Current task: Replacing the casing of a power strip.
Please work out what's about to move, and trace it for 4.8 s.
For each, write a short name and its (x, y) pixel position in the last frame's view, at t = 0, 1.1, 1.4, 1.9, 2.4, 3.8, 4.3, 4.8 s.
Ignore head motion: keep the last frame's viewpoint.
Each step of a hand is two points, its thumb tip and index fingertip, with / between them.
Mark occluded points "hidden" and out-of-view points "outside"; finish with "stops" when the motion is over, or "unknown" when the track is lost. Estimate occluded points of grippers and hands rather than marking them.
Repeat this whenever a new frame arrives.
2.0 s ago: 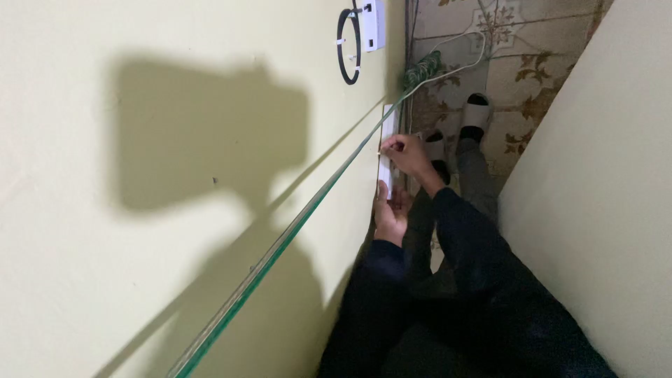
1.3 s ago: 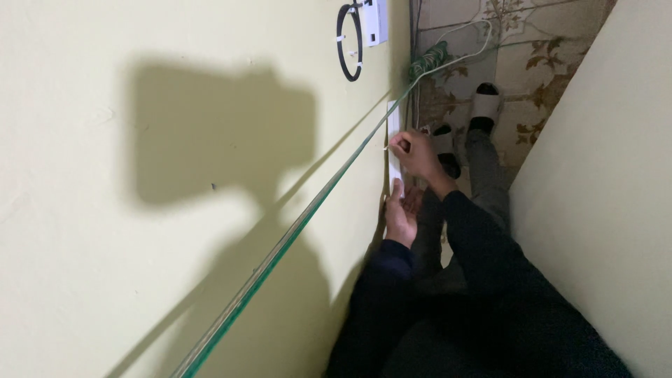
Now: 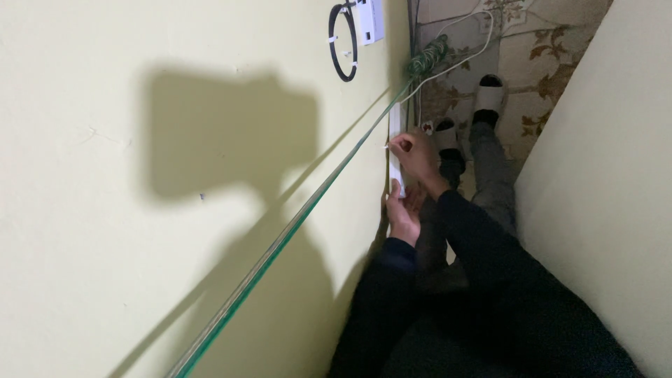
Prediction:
white power strip: (397, 151) (397, 165) (402, 164) (402, 156) (412, 146) (409, 161) (405, 165) (402, 162)
left hand: (394, 182)/(404, 184) (393, 194)/(405, 200) (395, 193)/(405, 197) (396, 187)/(405, 191) (403, 173)/(392, 163) (401, 164)/(401, 156) (393, 165)/(392, 162) (389, 168)/(390, 162)
right hand: (389, 145)/(393, 145) (389, 160)/(392, 157) (392, 159)/(394, 157) (405, 146)/(409, 130) (422, 137)/(408, 135) (411, 152)/(402, 153) (403, 153)/(398, 156) (400, 156)/(400, 150)

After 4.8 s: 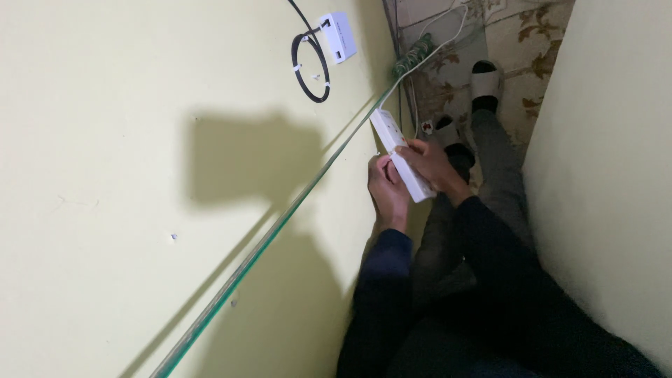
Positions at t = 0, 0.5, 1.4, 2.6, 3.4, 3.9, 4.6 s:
white power strip: (402, 155) (397, 151) (391, 151) (390, 155) stops
left hand: (389, 162)/(389, 156) (383, 175)/(380, 163) (399, 187)/(391, 175) (376, 147)/(376, 131) (381, 129)/(380, 131) (383, 136)/(382, 135) (386, 137)/(386, 133)
right hand: (398, 149)/(399, 144) (392, 143)/(394, 143) (389, 147)/(389, 148) (391, 151)/(385, 152) (393, 152)/(389, 148) (387, 152)/(384, 154) (391, 153)/(393, 147)

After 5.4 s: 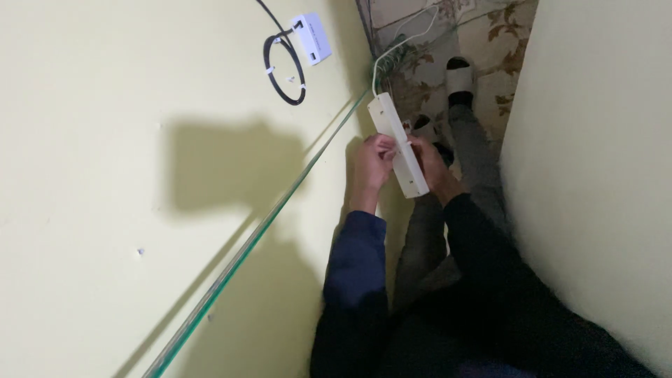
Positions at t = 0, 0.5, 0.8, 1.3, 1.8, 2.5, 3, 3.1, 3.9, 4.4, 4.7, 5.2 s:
left hand: (390, 151)/(393, 144) (391, 148)/(390, 145) (382, 139)/(380, 138) (386, 146)/(384, 147) (380, 136)/(377, 135) (391, 147)/(391, 150) (400, 149)/(397, 145) (398, 148)/(397, 145) (395, 153)/(394, 153) (386, 144)/(383, 132) (391, 154)/(393, 145) (391, 145)/(395, 144)
right hand: (413, 137)/(396, 144) (410, 130)/(391, 138) (402, 147)/(398, 144) (410, 137)/(398, 144) (412, 136)/(402, 148) (410, 141)/(395, 139) (407, 141)/(402, 134) (406, 136)/(396, 139) (424, 124)/(391, 135) (397, 162)/(398, 133) stops

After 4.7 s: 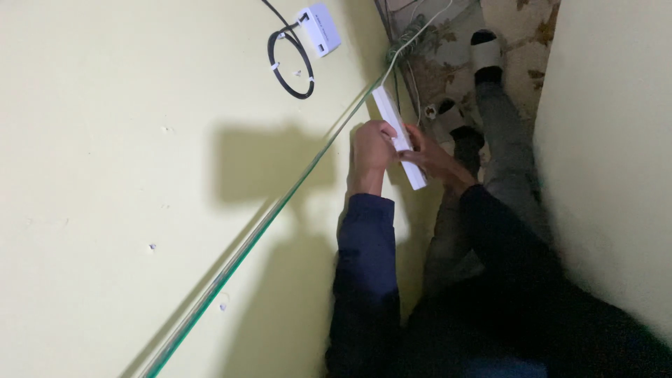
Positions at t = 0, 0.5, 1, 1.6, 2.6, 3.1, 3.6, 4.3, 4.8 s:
left hand: (392, 146)/(394, 137) (392, 137)/(396, 136) (392, 138)/(394, 136) (400, 125)/(394, 129) (392, 148)/(390, 145) (391, 142)/(390, 139) (391, 132)/(390, 128) (385, 144)/(382, 139) (391, 147)/(388, 141)
right hand: (397, 156)/(397, 124) (401, 155)/(399, 136) (402, 157)/(406, 132) (408, 144)/(409, 117) (414, 130)/(397, 122) (407, 124)/(397, 129) (401, 120)/(390, 132) (401, 123)/(388, 127) (401, 124)/(395, 135)

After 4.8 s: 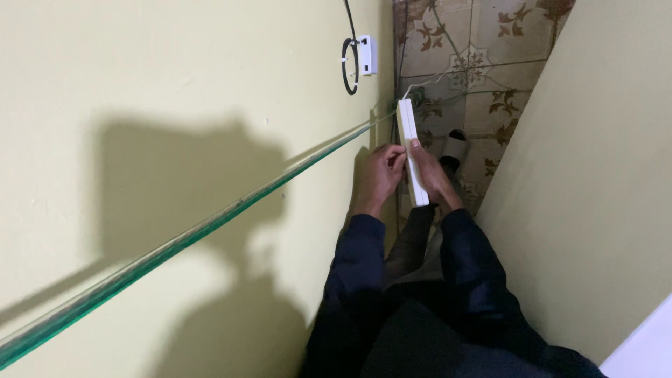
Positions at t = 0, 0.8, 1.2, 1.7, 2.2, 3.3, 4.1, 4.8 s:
white power strip: (413, 153) (412, 154) (414, 152) (412, 157) (412, 162) (408, 163) (405, 169) (404, 171)
left hand: (405, 155)/(403, 150) (404, 155)/(398, 153) (407, 156)/(404, 152) (406, 160)/(401, 155) (406, 163)/(403, 156) (381, 143)/(386, 137) (392, 172)/(397, 171) (407, 167)/(405, 165)
right hand: (415, 141)/(402, 153) (415, 145)/(405, 155) (421, 142)/(403, 147) (413, 148)/(405, 150) (409, 157)/(406, 162) (406, 162)/(398, 163) (406, 167)/(395, 176) (407, 167)/(397, 170)

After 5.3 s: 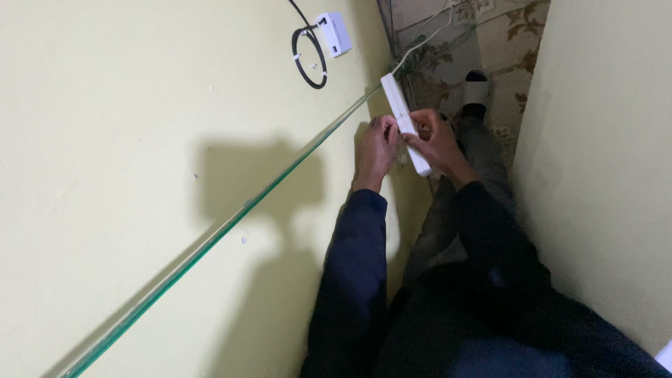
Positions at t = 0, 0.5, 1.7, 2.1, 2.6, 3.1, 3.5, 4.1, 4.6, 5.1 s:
white power strip: (406, 124) (402, 122) (389, 116) (388, 117) (387, 123) (383, 124) (385, 128) (390, 144) stops
left hand: (392, 130)/(392, 130) (391, 123)/(389, 121) (386, 121)/(382, 121) (382, 119)/(380, 119) (382, 124)/(383, 127) (376, 126)/(379, 124) (377, 130)/(377, 127) (361, 105)/(372, 131) (370, 98)/(376, 129) (375, 106)/(376, 131)
right hand: (404, 135)/(411, 115) (398, 146)/(408, 114) (393, 141)/(392, 113) (391, 140)/(390, 113) (393, 144)/(390, 116) (390, 144)/(385, 116) (390, 147)/(384, 120) (394, 165)/(388, 141) (386, 168)/(386, 146) (385, 172)/(386, 148)

